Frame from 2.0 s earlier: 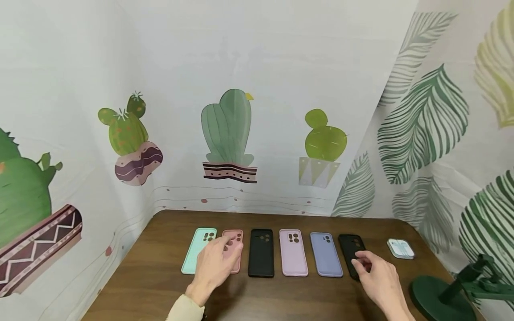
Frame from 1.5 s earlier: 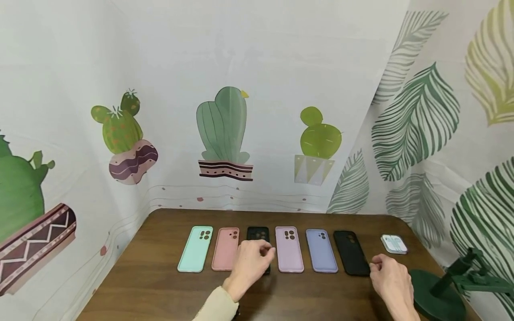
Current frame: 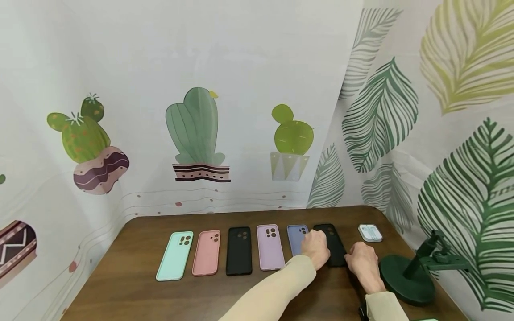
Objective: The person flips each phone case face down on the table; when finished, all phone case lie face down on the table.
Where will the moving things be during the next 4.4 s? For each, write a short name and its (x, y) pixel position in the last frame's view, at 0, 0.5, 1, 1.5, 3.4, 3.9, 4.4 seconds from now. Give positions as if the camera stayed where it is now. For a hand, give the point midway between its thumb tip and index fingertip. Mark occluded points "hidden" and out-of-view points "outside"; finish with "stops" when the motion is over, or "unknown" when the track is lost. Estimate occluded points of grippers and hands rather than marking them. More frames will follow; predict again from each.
left hand: (326, 248) (327, 249) (328, 250) (336, 252) (330, 251) (329, 252) (331, 257)

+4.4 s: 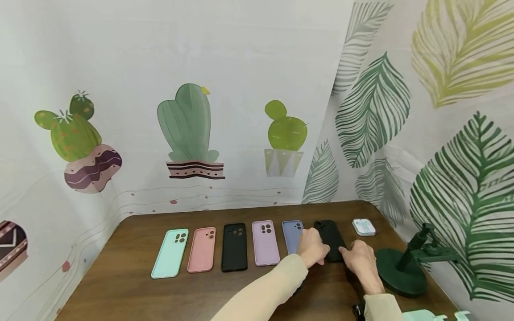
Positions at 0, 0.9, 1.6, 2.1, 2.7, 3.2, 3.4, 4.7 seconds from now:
left hand: (326, 252) (291, 250) (290, 248) (289, 249) (289, 249) (301, 249) (308, 242) (300, 240)
right hand: (348, 251) (312, 252) (312, 253) (316, 253) (311, 250) (314, 246) (315, 245) (307, 253)

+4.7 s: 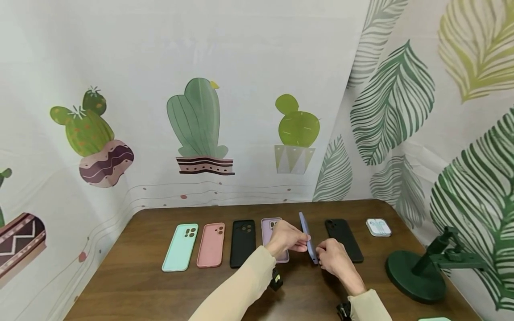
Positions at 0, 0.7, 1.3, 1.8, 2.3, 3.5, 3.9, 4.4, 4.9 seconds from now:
left hand: (311, 239) (305, 245) (303, 250) (303, 249) (291, 242) (267, 244) (266, 242) (267, 244) (267, 248)
right hand: (318, 253) (321, 253) (323, 252) (323, 251) (309, 248) (289, 256) (293, 255) stops

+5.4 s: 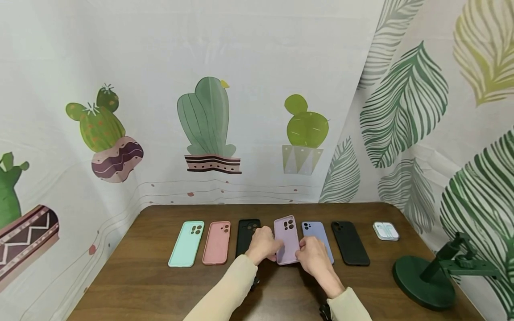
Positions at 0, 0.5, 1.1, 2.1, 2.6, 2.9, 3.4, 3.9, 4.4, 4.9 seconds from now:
left hand: (279, 248) (290, 243) (291, 243) (276, 239) (273, 248) (274, 252) (273, 253) (265, 247) (242, 245) (239, 249)
right hand: (300, 251) (298, 247) (294, 243) (288, 256) (295, 257) (297, 257) (297, 257) (288, 252) (263, 255) (259, 258)

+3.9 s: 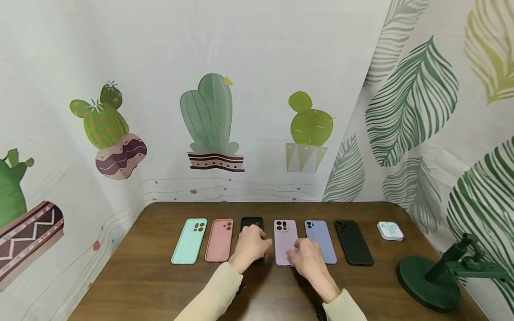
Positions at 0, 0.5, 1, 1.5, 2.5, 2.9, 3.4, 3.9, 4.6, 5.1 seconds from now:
left hand: (267, 246) (245, 243) (241, 247) (235, 248) (255, 243) (262, 243) (255, 238) (246, 239) (246, 248) (229, 241)
right hand: (291, 250) (266, 253) (261, 256) (265, 257) (266, 246) (263, 244) (261, 251) (261, 257) (265, 258) (253, 251)

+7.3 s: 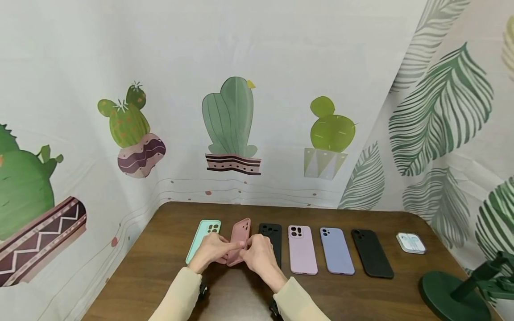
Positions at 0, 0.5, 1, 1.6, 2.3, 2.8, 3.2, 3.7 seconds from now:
left hand: (239, 249) (242, 246) (238, 243) (223, 246) (224, 251) (224, 252) (218, 242) (199, 241)
right hand: (244, 254) (240, 249) (240, 250) (241, 258) (247, 256) (247, 256) (242, 257) (219, 254)

